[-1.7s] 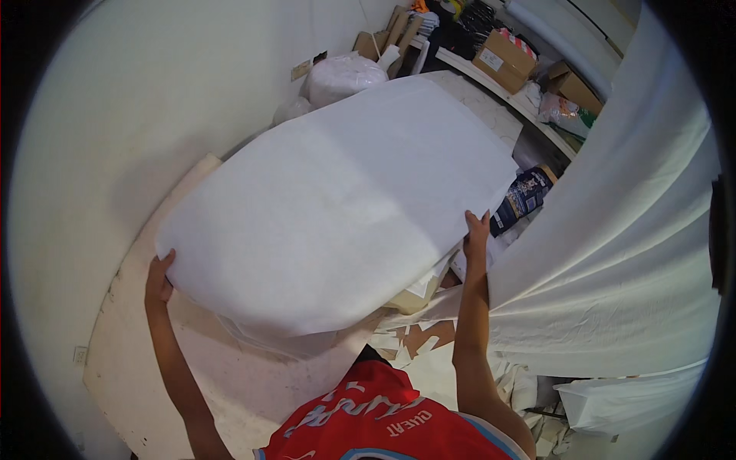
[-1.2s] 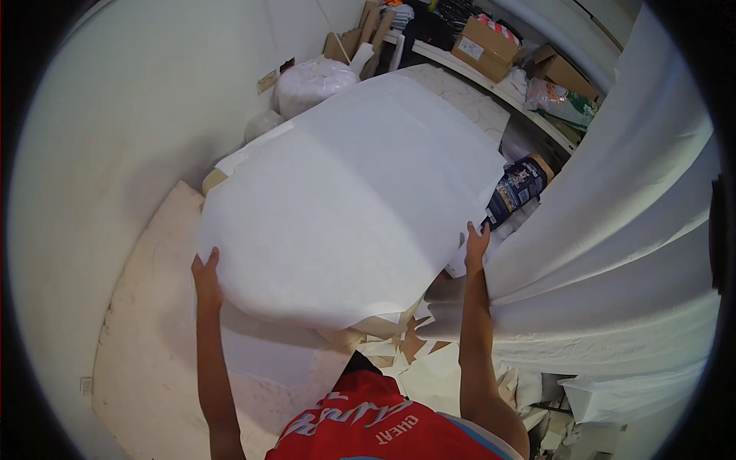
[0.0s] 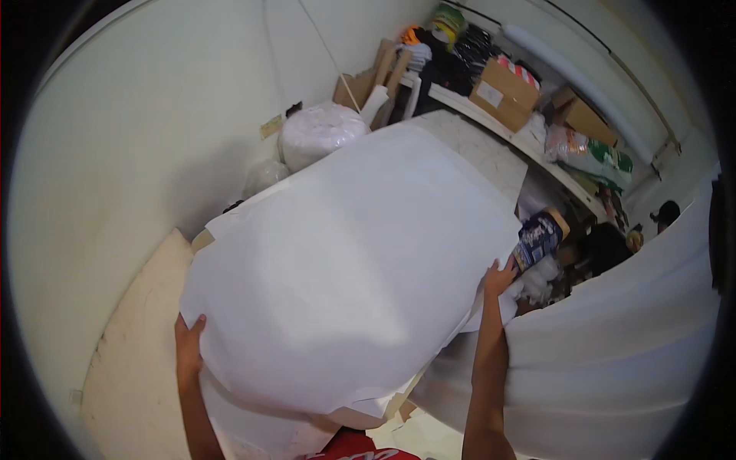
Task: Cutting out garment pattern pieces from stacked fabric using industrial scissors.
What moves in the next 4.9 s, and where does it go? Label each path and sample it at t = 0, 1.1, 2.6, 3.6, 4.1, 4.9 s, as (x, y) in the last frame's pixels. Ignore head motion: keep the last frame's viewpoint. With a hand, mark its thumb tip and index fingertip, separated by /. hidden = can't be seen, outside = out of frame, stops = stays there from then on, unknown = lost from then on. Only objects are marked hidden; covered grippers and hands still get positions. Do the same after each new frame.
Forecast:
white garment pattern sheet: (351, 270) outside stops
left hand: (208, 316)/(202, 301) (272, 347)/(251, 330) unknown
right hand: (499, 264)/(515, 255) (373, 282)/(380, 257) outside outside outside outside

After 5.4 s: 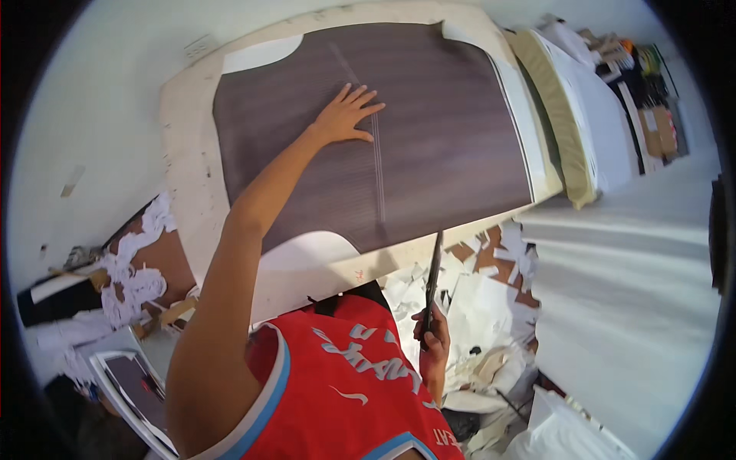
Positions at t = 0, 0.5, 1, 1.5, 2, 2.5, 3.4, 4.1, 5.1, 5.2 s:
large black scissors: (431, 293) (366, 284) (343, 265) (345, 248) (329, 228) (317, 213) (312, 204) (279, 211) (418, 249) (419, 274)
dark garment panel with chevron line and white back: (368, 138) (334, 125) (303, 149) (291, 151) (289, 153) (261, 157) (259, 159) (257, 147) (308, 129) (318, 159)
left hand: (371, 138)/(378, 104) (292, 239)/(287, 223) (286, 250)/(279, 238) (279, 232)/(252, 231) (281, 234)/(250, 240) (283, 235)/(249, 248) (283, 235)/(248, 251) (289, 234)/(253, 250) (312, 237)/(304, 212) (342, 247)/(344, 221)
right hand: (426, 337)/(429, 304) (381, 315)/(384, 299) (350, 294)/(361, 295) (357, 272)/(376, 269) (351, 245)/(370, 235) (339, 221)/(353, 208) (335, 209)/(346, 195) (301, 215)/(312, 195) (404, 285)/(413, 290) (402, 303)/(409, 309)

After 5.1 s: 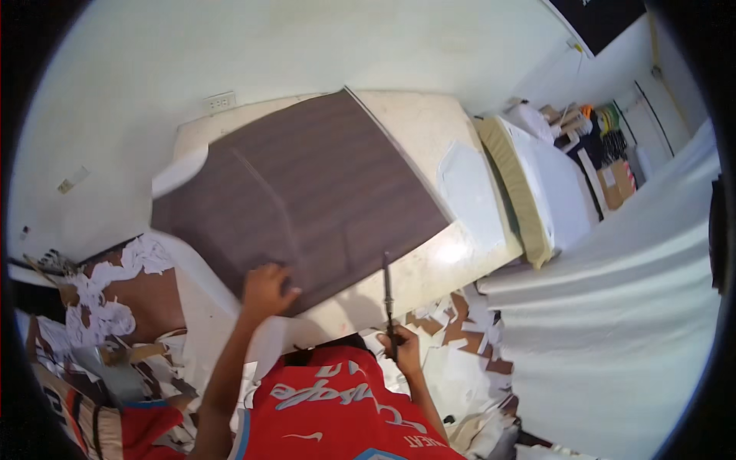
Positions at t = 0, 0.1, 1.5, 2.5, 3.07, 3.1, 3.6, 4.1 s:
large black scissors: (389, 305) (387, 328) (247, 389) (244, 325) (395, 296) (410, 290) (453, 251) hidden
dark garment panel with chevron line and white back: (299, 195) (305, 222) (302, 255) (284, 216) (294, 224) (294, 224) (310, 214) (438, 206)
white curved offcut: hidden hidden hidden (226, 294) (176, 318) (173, 326) hidden hidden
left hand: (293, 293)/(287, 269) (320, 304)/(323, 280) (249, 327)/(241, 302) (244, 326)/(229, 303) (201, 328)/(201, 322) (211, 318)/(210, 314) (384, 280)/(364, 273) (537, 137)/(527, 133)
right hand: (377, 336)/(385, 341) (376, 353)/(382, 359) (248, 400)/(259, 411) (264, 335)/(283, 340) (383, 315)/(397, 321) (396, 309)/(410, 316) (445, 276)/(455, 266) (495, 289)/(514, 273)

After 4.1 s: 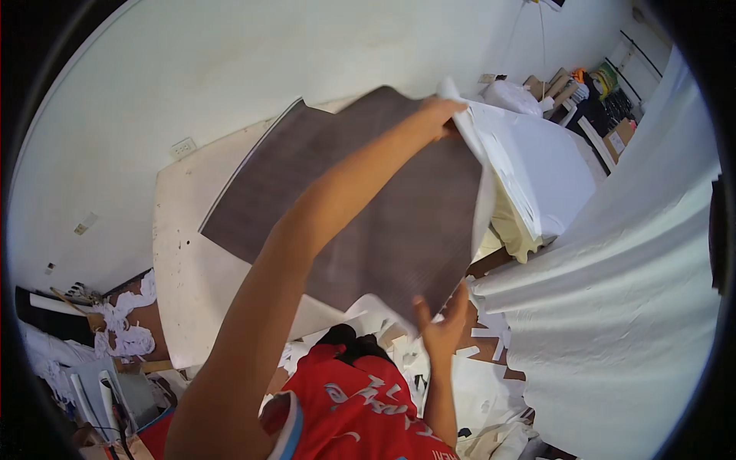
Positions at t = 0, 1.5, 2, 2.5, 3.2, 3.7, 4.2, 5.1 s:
dark garment panel with chevron line and white back: (362, 207) (624, 138) (513, 107) (455, 134) (482, 153) (531, 168) (535, 161) (520, 156)
dark garment panel with logos and white stripes: hidden hidden hidden hidden hidden hidden (260, 203) (238, 206)
left hand: (467, 103)/(460, 103) outside outside/(408, 1) (396, 87)/(398, 92) (351, 128)/(334, 126) (452, 130)/(440, 123) (495, 147)/(478, 137) (308, 248)/(297, 230)

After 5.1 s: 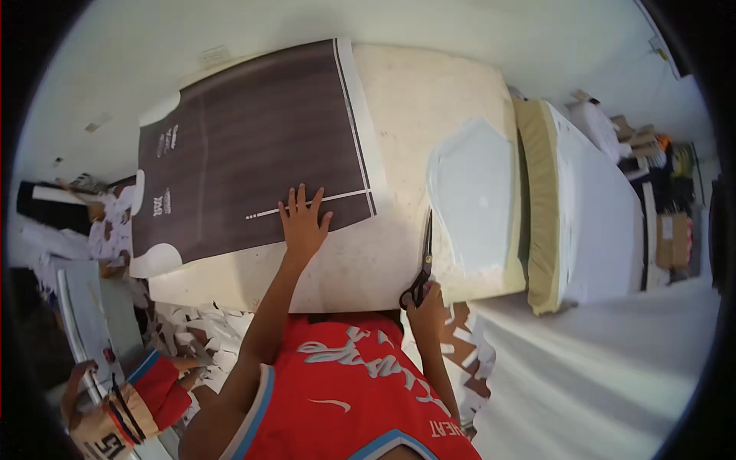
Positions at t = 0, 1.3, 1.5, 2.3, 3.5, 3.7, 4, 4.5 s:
large black scissors: (424, 264) (383, 297) (385, 296) (389, 311) (390, 307) (391, 310) (392, 299) (394, 328)
dark garment panel with logos and white stripes: (253, 149) (208, 153) (216, 153) (273, 200) (266, 148) (253, 159) (290, 194) (306, 231)
left hand: (325, 211)/(319, 188) (341, 181)/(344, 188) (340, 198)/(320, 169) (351, 276)/(363, 268) (363, 161)/(354, 134) (338, 146)/(335, 134) (352, 250)/(350, 245) (399, 275)/(401, 249)
right hand: (410, 297)/(425, 289) (375, 325)/(381, 327) (374, 324)/(382, 325) (376, 334)/(378, 339) (374, 332)/(380, 343) (375, 334)/(381, 343) (376, 323)/(378, 330) (375, 346)/(378, 353)

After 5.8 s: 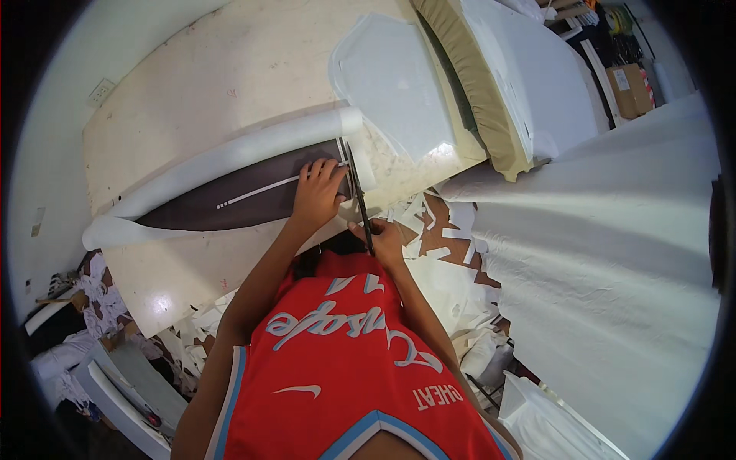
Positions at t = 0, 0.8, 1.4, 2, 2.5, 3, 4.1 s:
large black scissors: (360, 201) (357, 195) (348, 189) (344, 190) (344, 189) (345, 179) (340, 133)
dark garment panel with logos and white stripes: (236, 184) (217, 132) (221, 178) (216, 163) (218, 155) (222, 156) (228, 156)
left hand: (342, 198)/(346, 169) (324, 138)/(323, 109) (329, 169)/(318, 126) (312, 132)/(315, 105) (311, 130)/(317, 97) (308, 132)/(319, 102) (310, 132)/(317, 95)
right hand: (352, 226)/(361, 237) (350, 223)/(363, 234) (340, 214)/(350, 229) (335, 213)/(350, 227) (335, 214)/(351, 230) (335, 201)/(348, 221) (324, 144)/(342, 163)

